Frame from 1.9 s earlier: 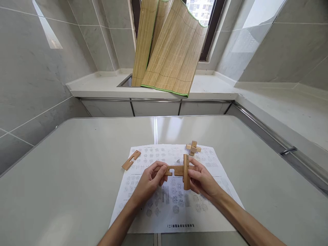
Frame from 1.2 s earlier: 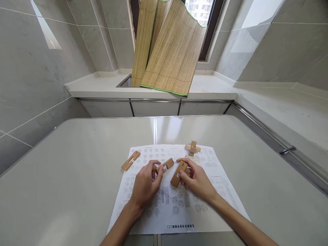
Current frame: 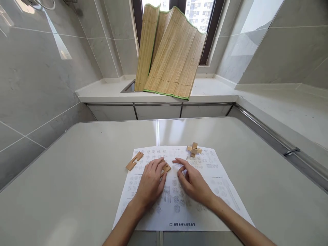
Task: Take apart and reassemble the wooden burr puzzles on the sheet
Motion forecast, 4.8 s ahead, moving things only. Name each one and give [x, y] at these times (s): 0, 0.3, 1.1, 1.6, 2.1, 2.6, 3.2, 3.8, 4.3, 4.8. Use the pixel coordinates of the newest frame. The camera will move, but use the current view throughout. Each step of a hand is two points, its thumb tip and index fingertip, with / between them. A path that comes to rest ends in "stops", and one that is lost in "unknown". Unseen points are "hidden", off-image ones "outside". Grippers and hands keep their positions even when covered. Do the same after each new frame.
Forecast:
flat wooden slat with open notch: [134, 161] [134, 161] [137, 151] [138, 148] [134, 153] stops
flat wooden slat with open notch: [163, 167] [152, 163] [141, 155] [142, 152] [138, 157] stops
flat wooden slat with closed slot: [167, 169] [154, 165] [145, 158] [145, 156] [139, 161] stops
small notched wooden block: [194, 150] [194, 150] [194, 150] [194, 150] [189, 150] [174, 169] [171, 174] [172, 178] stops
small notched wooden bar: [194, 150] [194, 150] [194, 150] [194, 150] [189, 151] [174, 169] [171, 174] [171, 178] stops
small wooden block with round mark: [194, 150] [194, 150] [194, 150] [194, 150] [189, 149] [174, 169] [169, 172] [174, 175] [172, 174] [172, 176]
left hand: [165, 172]/[169, 164] [154, 169]/[156, 160] [146, 159]/[138, 149] [142, 159]/[144, 154] [161, 175]/[165, 177] [172, 179]/[168, 162] [176, 184]/[170, 166] [176, 189]/[170, 168] [176, 189]/[170, 169] [175, 191]/[171, 171]
right hand: [180, 172]/[175, 161] [179, 172]/[174, 164] [178, 173]/[174, 167] [189, 160]/[189, 154] [191, 154]/[190, 154] [181, 171]/[178, 167] [177, 177]/[176, 173] [175, 179]/[173, 178] stops

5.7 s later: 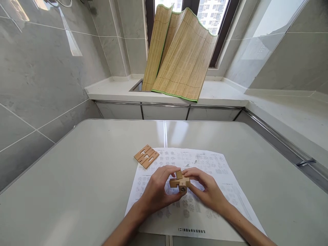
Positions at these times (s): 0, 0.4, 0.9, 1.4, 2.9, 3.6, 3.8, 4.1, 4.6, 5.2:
small notched wooden block: [179, 177] [175, 173] [167, 172] hidden [159, 176] [143, 182] [130, 179] [134, 175] stops
small notched wooden bar: [179, 182] [177, 184] [179, 177] [178, 175] [164, 171] [148, 178] [134, 175] [138, 171] stops
small wooden block with round mark: [182, 186] [182, 186] [185, 174] [183, 172] [172, 172] [152, 178] [139, 173] [142, 168] stops
left hand: [181, 191]/[181, 171] [178, 187]/[177, 170] [178, 182]/[170, 161] [177, 178]/[176, 177] [167, 183]/[160, 170] [155, 183]/[149, 166] [143, 177]/[134, 165] [143, 172]/[135, 162] [127, 154]/[123, 154] [133, 153]/[131, 155]
right hand: [188, 182]/[184, 178] [190, 182]/[184, 179] [188, 176]/[186, 173] [187, 179]/[184, 173] [173, 175]/[172, 172] [184, 182]/[178, 179] [184, 181]/[178, 178] [183, 181]/[178, 179] [189, 176]/[184, 175] [191, 172]/[189, 174]

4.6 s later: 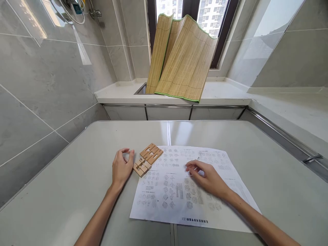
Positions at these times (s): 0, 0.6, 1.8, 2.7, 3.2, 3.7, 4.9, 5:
flat wooden slat with open notch: [147, 150] [147, 150] [176, 159] stops
flat wooden slat with open notch: [151, 154] [151, 154] [180, 166] [181, 168] [183, 171] [185, 162] [187, 165] [187, 165]
flat wooden slat with closed slot: [156, 156] [156, 156] [186, 172] [190, 167] [195, 161] [199, 157] [200, 164] [200, 164]
left hand: [133, 150]/[130, 151] [139, 150]/[137, 152] [177, 165]/[175, 158] [180, 171]/[179, 167] [183, 176]/[181, 173] [180, 163]/[178, 170] [180, 163]/[175, 174] [180, 163]/[175, 174]
right hand: [191, 170]/[187, 169] [194, 167]/[191, 169] [194, 168]/[192, 167] [189, 178]/[190, 158] [192, 169]/[197, 154] [198, 166]/[202, 151] [201, 182]/[198, 152] [201, 183]/[197, 153]

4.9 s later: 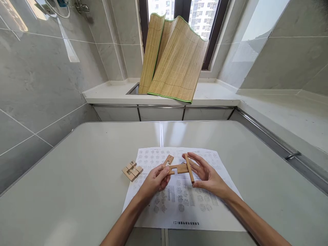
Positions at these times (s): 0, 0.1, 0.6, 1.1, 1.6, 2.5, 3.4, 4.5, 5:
flat wooden slat with open notch: [178, 168] [178, 168] [181, 175] [181, 176] [181, 177] [178, 179] stops
flat wooden slat with closed slot: [190, 168] [189, 169] [182, 176] [184, 177] [183, 178] stops
left hand: [171, 167]/[167, 178] [171, 167]/[166, 178] [176, 172]/[170, 182] [177, 173]/[170, 184] [178, 174]/[171, 184] [180, 176]/[175, 189] stops
right hand: [192, 186]/[189, 155] [192, 186]/[189, 155] [184, 195]/[181, 161] [187, 194]/[180, 164] [186, 196]/[180, 162] [186, 173]/[183, 176] [184, 177]/[183, 179] [185, 174]/[188, 185] [185, 173]/[187, 185]

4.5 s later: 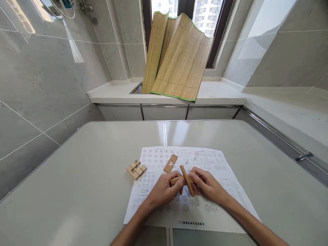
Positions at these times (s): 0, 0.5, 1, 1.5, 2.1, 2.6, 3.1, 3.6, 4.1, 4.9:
flat wooden slat with open notch: [181, 180] [181, 179] [183, 174] [182, 172] [184, 173] [183, 173] [181, 170] [176, 166] [176, 166] [144, 162]
flat wooden slat with closed slot: [188, 180] [187, 179] [185, 175] [184, 174] [185, 175] [185, 175] [182, 171] [177, 164] [177, 165] [144, 159]
left hand: [184, 179]/[181, 191] [184, 177]/[181, 190] [183, 172]/[182, 186] [183, 173]/[182, 186] [184, 173]/[181, 184] [183, 173]/[180, 184] [181, 171]/[177, 181] [176, 165]/[178, 173] [176, 166]/[177, 175] [141, 160]/[147, 167]
right hand: [190, 173]/[192, 184] [190, 172]/[192, 184] [191, 172]/[194, 185] [192, 174]/[191, 181] [187, 183]/[189, 189] [189, 182]/[188, 186] [193, 171]/[192, 179] [191, 170]/[192, 181] [190, 170]/[192, 182] [178, 172]/[181, 181]

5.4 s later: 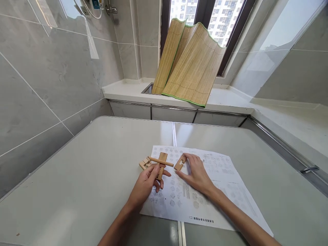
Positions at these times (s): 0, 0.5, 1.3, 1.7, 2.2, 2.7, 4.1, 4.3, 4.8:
flat wooden slat with open notch: [180, 163] [199, 160] [200, 160] [193, 159] [192, 159] [189, 160] [220, 156] [230, 154] [233, 157]
flat wooden slat with open notch: [161, 166] [169, 166] [185, 161] [186, 161] [185, 162] [190, 165] [220, 156] [230, 154] [234, 157]
flat wooden slat with closed slot: [161, 161] [170, 162] [186, 158] [184, 157] [182, 156] [191, 161] [220, 156] [230, 154] [234, 156]
left hand: [162, 164]/[166, 169] [170, 164]/[174, 168] [185, 160]/[189, 165] [187, 159]/[189, 168] [186, 159]/[187, 171] [190, 162]/[191, 173] [166, 165]/[157, 152] [163, 167]/[155, 153] [158, 164]/[149, 152]
right hand: [178, 170]/[182, 156] [201, 164]/[200, 152] [204, 164]/[197, 160] [198, 163]/[192, 159] [199, 161]/[194, 158] [196, 162]/[194, 163] [227, 159]/[226, 160] [234, 157]/[237, 159] [239, 162]/[242, 162]

